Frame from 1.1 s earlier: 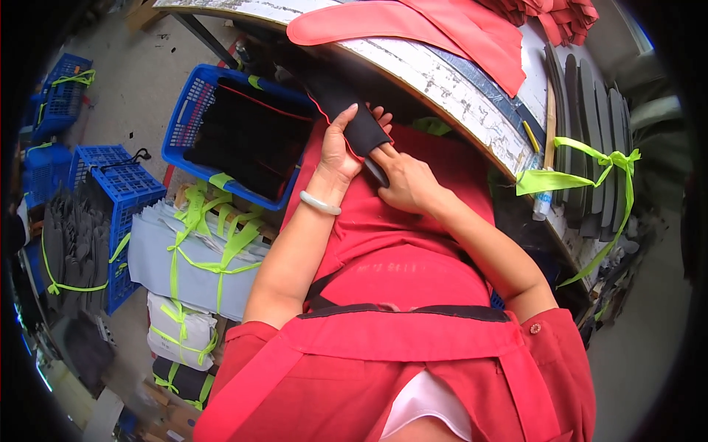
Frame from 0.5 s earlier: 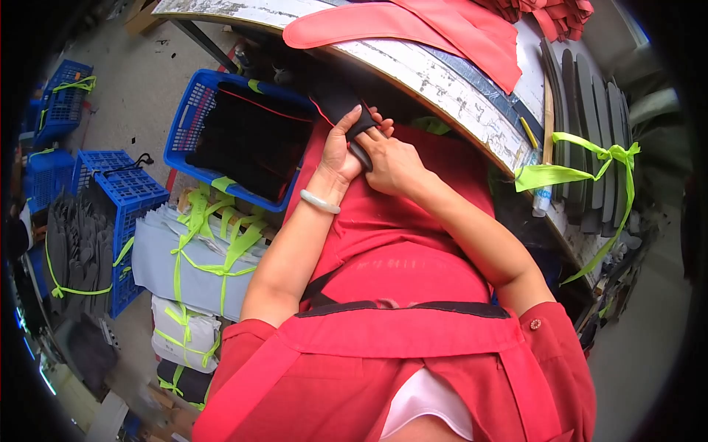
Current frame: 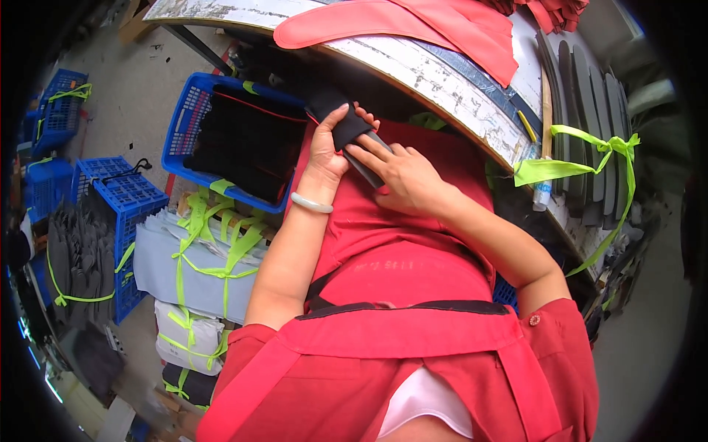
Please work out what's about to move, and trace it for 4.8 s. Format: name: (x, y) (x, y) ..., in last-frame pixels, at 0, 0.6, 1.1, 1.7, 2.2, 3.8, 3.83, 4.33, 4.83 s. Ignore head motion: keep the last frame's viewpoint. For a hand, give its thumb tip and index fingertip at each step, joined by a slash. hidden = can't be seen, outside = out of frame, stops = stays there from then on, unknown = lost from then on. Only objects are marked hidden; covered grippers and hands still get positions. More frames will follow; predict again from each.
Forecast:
black and red fabric strap sleeve: (312, 91) (313, 81) (315, 83) (254, 104) (453, 17) (243, 112) (241, 109) (283, 100) (282, 86)
gray foam padding strip: (366, 168) (356, 154) (350, 158) hidden hidden hidden hidden hidden hidden
left hand: (348, 106)/(357, 106) (357, 112)/(359, 107) (347, 112)/(359, 110) (308, 144)/(318, 135) (398, 219)/(398, 240) (318, 147)/(319, 141) (317, 146)/(317, 139) (349, 172)/(352, 161) (352, 153)/(348, 135)
right hand: (381, 178)/(365, 153) (370, 151)/(357, 141) (376, 165)/(357, 152) (353, 146)/(345, 125) outside/(403, 5) (362, 159)/(360, 170) (366, 142)/(359, 153) (362, 176)/(365, 165) (349, 145)/(351, 141)

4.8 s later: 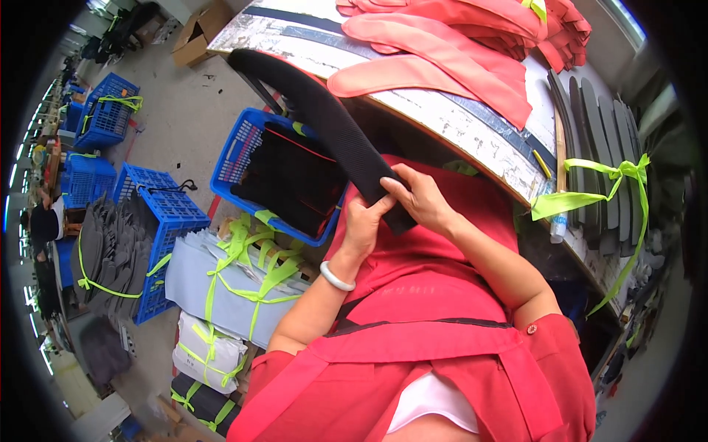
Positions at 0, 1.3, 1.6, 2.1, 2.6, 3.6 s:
black and red fabric strap sleeve: (334, 128) (286, 159) (296, 171) (368, 239) (352, 267) (351, 267)
left hand: (390, 189)/(387, 175) (238, 89)/(234, 92) (296, 89)/(293, 85) (391, 191)/(391, 194) (394, 221)/(390, 224) (392, 212)/(390, 208)
right hand: (387, 183)/(389, 180) (387, 234)/(387, 226) (395, 133)/(385, 125) (384, 165)/(384, 156) (379, 171)/(382, 189) (401, 185)/(396, 206)

